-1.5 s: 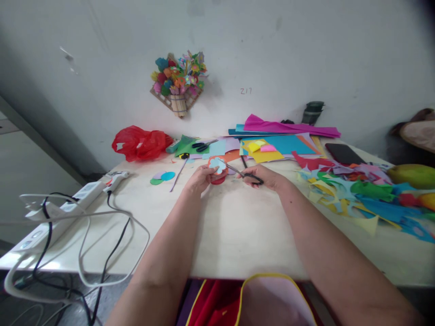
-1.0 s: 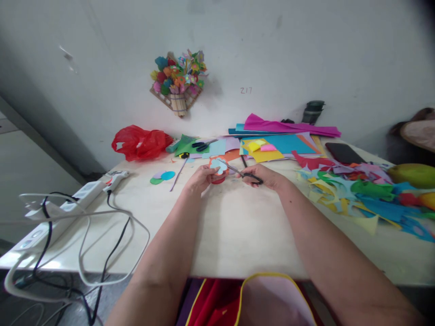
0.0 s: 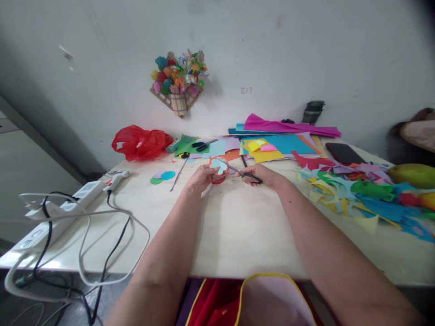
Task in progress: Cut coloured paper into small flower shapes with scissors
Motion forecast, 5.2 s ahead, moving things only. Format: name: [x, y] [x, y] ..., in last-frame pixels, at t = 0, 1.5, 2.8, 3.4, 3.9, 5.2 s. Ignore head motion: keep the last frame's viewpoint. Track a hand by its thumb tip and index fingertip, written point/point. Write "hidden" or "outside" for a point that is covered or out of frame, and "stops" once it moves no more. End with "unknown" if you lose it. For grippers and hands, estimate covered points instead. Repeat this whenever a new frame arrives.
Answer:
light blue paper flower: [219, 166] [218, 165] [222, 162] [226, 163] [228, 166] [220, 168]
black-handled scissors: [242, 174] [242, 173] [245, 154] [244, 157] [242, 157] [246, 168]
left hand: [220, 168]/[222, 167] [220, 168]/[222, 167] [225, 165]/[224, 164] [230, 167]/[228, 165] [232, 168]/[230, 167] [221, 166]/[219, 167]
right hand: [239, 179]/[235, 178] [240, 180]/[235, 177] [234, 163]/[239, 156] [231, 165]/[238, 160] [231, 165]/[238, 158] [242, 174]/[243, 177]

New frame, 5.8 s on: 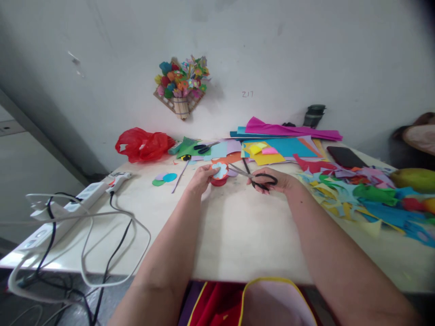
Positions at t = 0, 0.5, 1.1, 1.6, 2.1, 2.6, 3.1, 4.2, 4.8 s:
light blue paper flower: [220, 170] [226, 173] [227, 174] [227, 174] [228, 173] [228, 171] stops
black-handled scissors: [251, 177] [247, 178] [245, 177] [245, 177] [242, 176] [241, 175] [240, 174] stops
left hand: [222, 168]/[220, 170] [228, 171]/[225, 173] [230, 172]/[227, 172] [231, 172]/[228, 172] [230, 171]/[227, 173] [232, 169]/[228, 169] [232, 168]/[229, 168] [230, 167]/[226, 167] [228, 168]/[224, 167]
right hand: [249, 182]/[249, 186] [243, 179]/[242, 184] [242, 178]/[241, 183] [242, 180]/[241, 184] [238, 180]/[242, 184] [235, 179]/[241, 182] [236, 179]/[241, 182] [237, 180]/[237, 179] [231, 180]/[234, 180]

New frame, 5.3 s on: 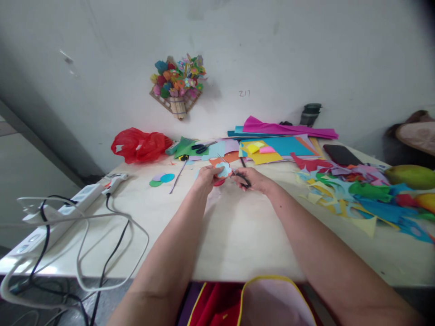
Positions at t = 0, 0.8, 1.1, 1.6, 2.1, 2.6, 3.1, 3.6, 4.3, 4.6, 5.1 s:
left hand: [226, 168]/[222, 167] [223, 172]/[220, 173] [224, 173]/[220, 175] [223, 174]/[220, 174] [224, 175]/[222, 175] stops

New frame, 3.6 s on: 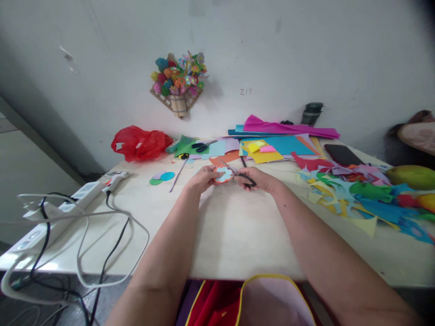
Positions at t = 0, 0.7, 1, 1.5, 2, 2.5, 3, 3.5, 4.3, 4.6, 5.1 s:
light blue paper flower: [224, 175] [223, 175] [223, 174] [224, 174] [224, 174] [222, 174] [224, 174] [227, 176] [231, 180] [231, 176] [228, 171]
black-handled scissors: [238, 175] [238, 175] [238, 175] [237, 175] [237, 175] [238, 176] [243, 170] [244, 174] [245, 182] stops
right hand: [232, 180]/[239, 182] [232, 181]/[237, 183] [231, 181]/[237, 182] [231, 182]/[236, 181] [231, 181]/[235, 181] [232, 183]/[234, 182] [237, 179]/[242, 177] [245, 181]/[247, 176] [227, 175]/[234, 178] [230, 170]/[236, 175] [231, 167]/[235, 171]

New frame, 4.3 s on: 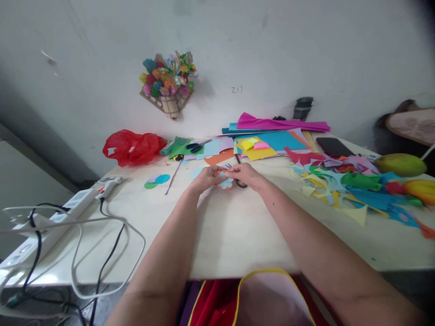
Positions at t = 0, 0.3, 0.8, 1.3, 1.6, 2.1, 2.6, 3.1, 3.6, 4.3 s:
light blue paper flower: [226, 179] [226, 175] [222, 171] [223, 172] [222, 169] [221, 167] [215, 165] [212, 163] stops
black-handled scissors: [237, 178] [237, 178] [237, 178] [237, 178] [237, 178] [237, 178] [237, 175] [242, 169] [236, 166] [224, 173]
right hand: [221, 175]/[229, 176] [224, 169]/[230, 173] [225, 166]/[229, 170] [227, 171]/[233, 173] [225, 170]/[231, 172] [223, 167]/[228, 171] [242, 180]/[242, 176] [248, 174]/[245, 168] [228, 164]/[233, 168] [214, 170]/[221, 176]

